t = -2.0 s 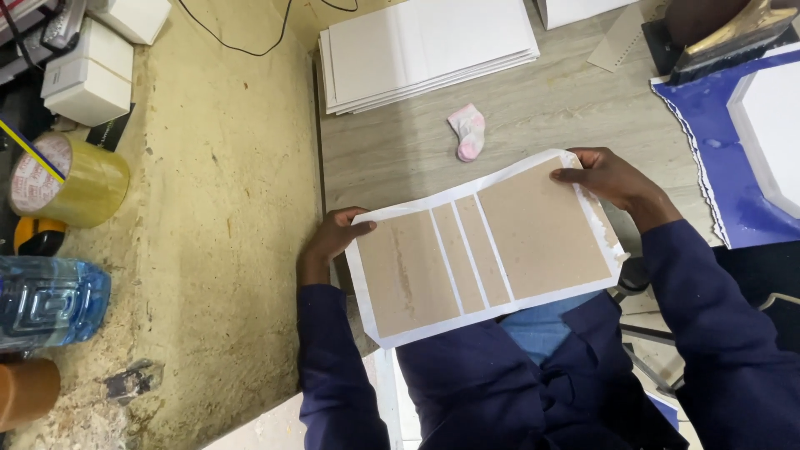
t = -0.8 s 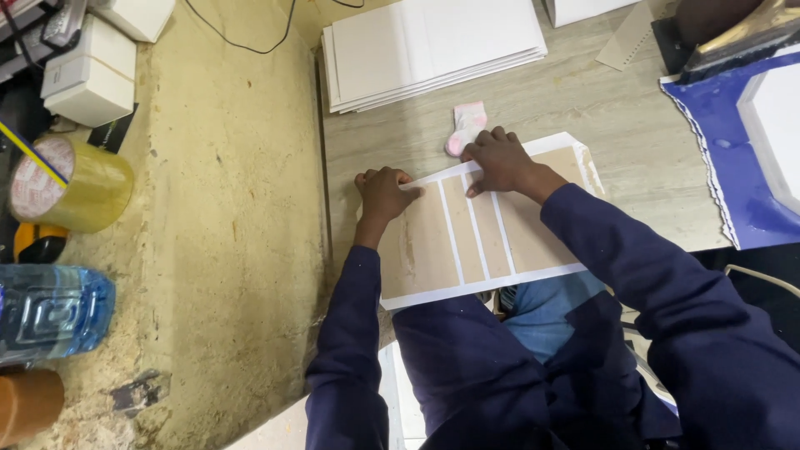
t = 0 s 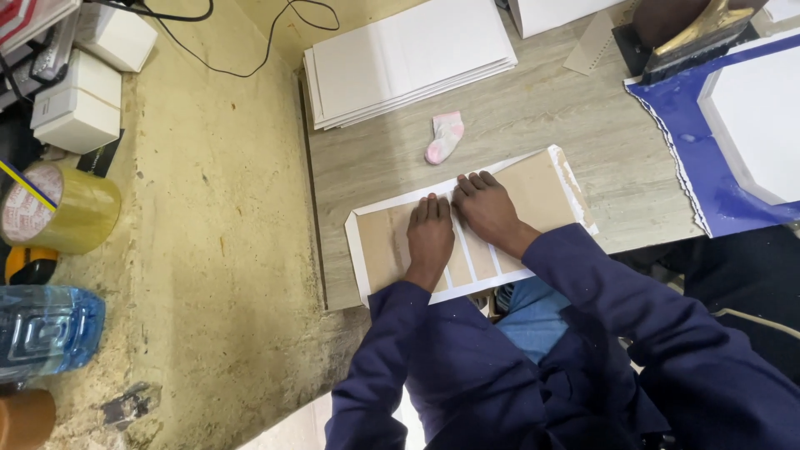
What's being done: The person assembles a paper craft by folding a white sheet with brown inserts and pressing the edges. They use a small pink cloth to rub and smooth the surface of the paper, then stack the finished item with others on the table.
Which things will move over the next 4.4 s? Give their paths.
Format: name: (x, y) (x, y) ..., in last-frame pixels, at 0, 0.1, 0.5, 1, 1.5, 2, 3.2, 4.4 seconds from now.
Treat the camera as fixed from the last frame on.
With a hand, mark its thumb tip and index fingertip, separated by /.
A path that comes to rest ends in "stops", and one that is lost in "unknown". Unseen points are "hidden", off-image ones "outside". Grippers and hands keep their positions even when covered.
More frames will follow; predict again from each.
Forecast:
small pink and white sock: (445, 136) (445, 136) (445, 136) (445, 136) (445, 136) (445, 136) (440, 133) (502, 152)
left hand: (444, 210)/(444, 197) (445, 205)/(443, 190) (447, 201)/(446, 189) (442, 203)/(444, 193) (442, 206)/(435, 186) (433, 207)/(436, 196) (479, 197)/(479, 188) (479, 197)/(485, 189)
right hand: (455, 199)/(459, 192) (458, 198)/(459, 192) (456, 199)/(456, 180) (452, 197)/(469, 179) (453, 198)/(468, 160) (460, 190)/(484, 174) (457, 168)/(451, 151) (490, 177)/(495, 170)

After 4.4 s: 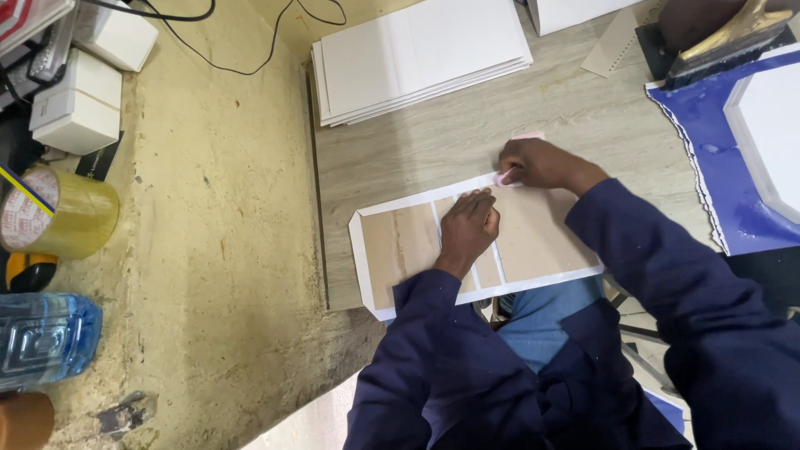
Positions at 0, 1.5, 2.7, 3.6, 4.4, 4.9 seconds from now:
white paper cover with brown cardboard inserts: (481, 241) (469, 242) (473, 249) (448, 289) (489, 237) (522, 229)
small pink and white sock: (515, 160) (497, 155) (550, 152) (566, 107) stops
left hand: (489, 205)/(495, 198) (397, 220)/(393, 206) (394, 231)/(395, 229) (382, 297)/(360, 289) (465, 324)/(458, 309) (394, 273)/(385, 263)
right hand: (501, 184)/(506, 177) (471, 182)/(479, 177) (526, 164)/(532, 158) (419, 293)/(376, 233) (509, 169)/(484, 178) (632, 87)/(628, 84)

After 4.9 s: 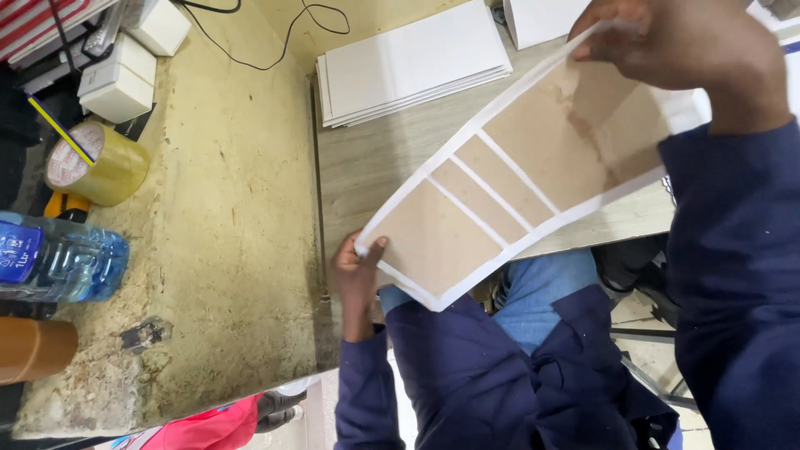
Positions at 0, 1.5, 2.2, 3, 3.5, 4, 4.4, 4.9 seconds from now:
white paper cover with brown cardboard inserts: (495, 190) (460, 218) (461, 215) (462, 213) (460, 214) (457, 212) stops
small pink and white sock: (537, 104) (537, 104) (537, 104) (537, 104) (537, 104) (537, 104) (537, 104) (442, 150)
left hand: (385, 239)/(376, 233) (435, 184)/(436, 182) (440, 190)/(441, 177) (442, 191)/(446, 171) (433, 193)/(439, 169) (415, 191)/(413, 182) (406, 195)/(392, 174) (389, 199)/(387, 188)
right hand: (574, 61)/(573, 61) (446, 186)/(455, 178) (449, 183)/(460, 161) (449, 184)/(448, 175) (445, 179)/(472, 159) (478, 174)/(498, 145) (480, 172)/(506, 156) (450, 157)/(448, 156)

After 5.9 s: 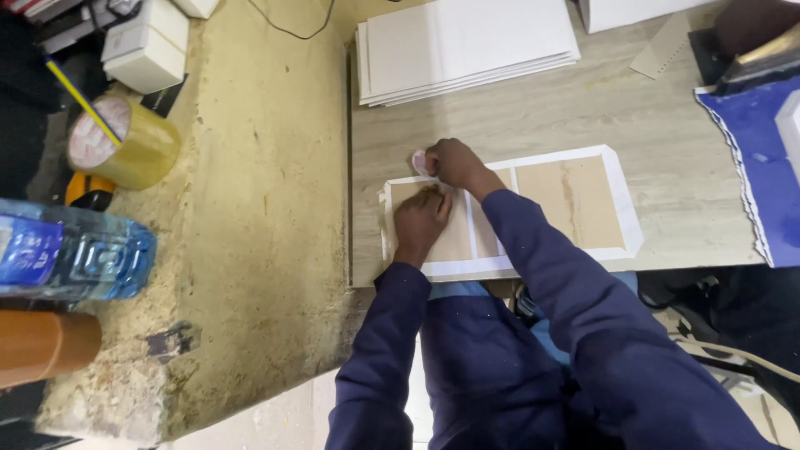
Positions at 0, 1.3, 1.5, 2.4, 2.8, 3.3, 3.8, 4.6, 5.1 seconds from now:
white paper cover with brown cardboard inserts: (505, 211) (498, 264) (502, 258) (511, 258) stops
small pink and white sock: (425, 162) (431, 103) stops
left hand: (444, 193)/(439, 200) (422, 218)/(382, 196) (414, 195)/(406, 178) (420, 168)/(421, 161) (420, 167)/(421, 163) (422, 170)/(424, 166) (419, 178)/(420, 168) (416, 191)/(420, 184) (420, 187)/(428, 181)
right hand: (435, 168)/(431, 170) (543, 159)/(530, 152) (534, 133)/(523, 127) (542, 130)/(545, 126) (562, 135)/(555, 139) (557, 136)/(555, 153) (552, 132)/(552, 149) (553, 139)/(555, 157) (557, 140)/(560, 158)

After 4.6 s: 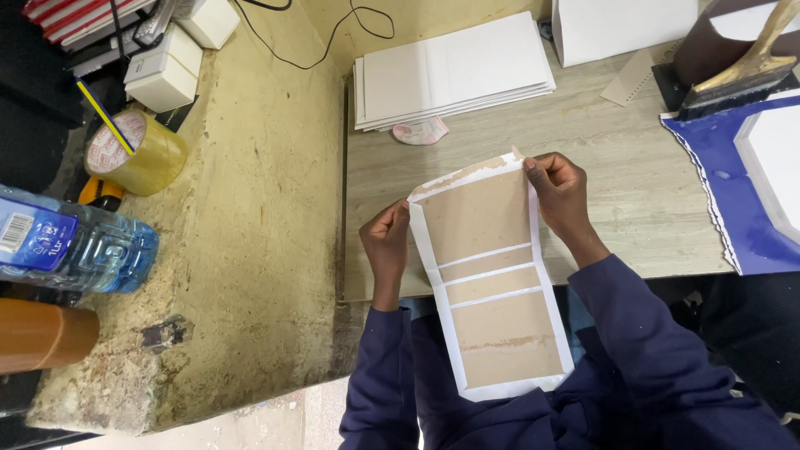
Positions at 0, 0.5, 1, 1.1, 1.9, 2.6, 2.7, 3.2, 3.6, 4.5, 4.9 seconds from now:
small pink and white sock: (420, 131) (420, 131) (420, 131) (420, 131) (420, 131) (420, 131) (420, 131) (420, 131) (414, 182) (477, 167) (522, 161)
left hand: (404, 209)/(408, 203) (405, 203)/(413, 198) (411, 199)/(417, 197) (410, 188)/(415, 184) (425, 198)/(429, 193) (436, 212)/(440, 197) (435, 211)/(440, 197) (436, 206)/(434, 189) (433, 205)/(434, 195) (430, 208)/(432, 206) (424, 204)/(426, 202)
right hand: (528, 160)/(530, 176) (531, 160)/(534, 177) (526, 162)/(516, 170) (518, 156)/(512, 158) (439, 209)/(446, 186) (460, 210)/(479, 170) (458, 207)/(488, 173) (461, 198)/(479, 192) (427, 180)/(421, 171) (501, 182)/(492, 175) (447, 352)/(441, 355)

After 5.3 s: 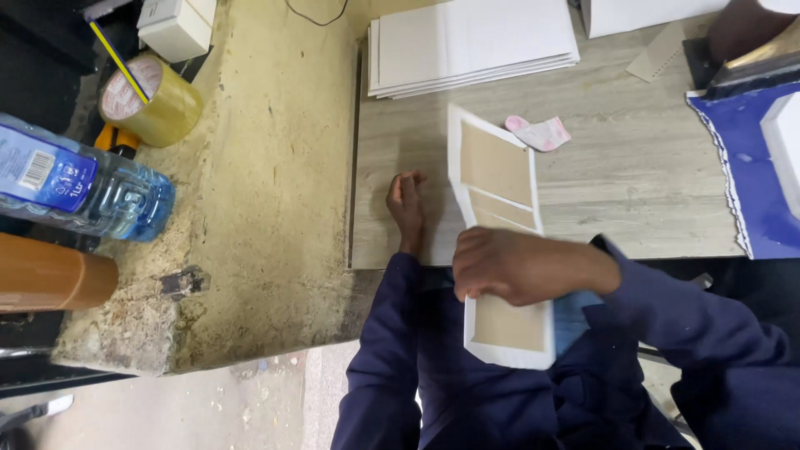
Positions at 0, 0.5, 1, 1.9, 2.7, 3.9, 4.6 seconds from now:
white paper cover with brown cardboard inserts: (502, 229) (484, 259) (480, 259) (495, 252) stops
small pink and white sock: (539, 132) (539, 132) (537, 111) (556, 99) stops
left hand: (407, 174)/(420, 174) (385, 173)/(404, 162) (413, 171)/(415, 164) (427, 167)/(426, 159) (425, 168)/(426, 163) (425, 157)/(428, 158) (432, 157)/(431, 161)
right hand: (465, 302)/(475, 304) (543, 151)/(537, 144) (528, 129)/(528, 120) (527, 142)/(526, 142) (529, 149)/(528, 155) stops

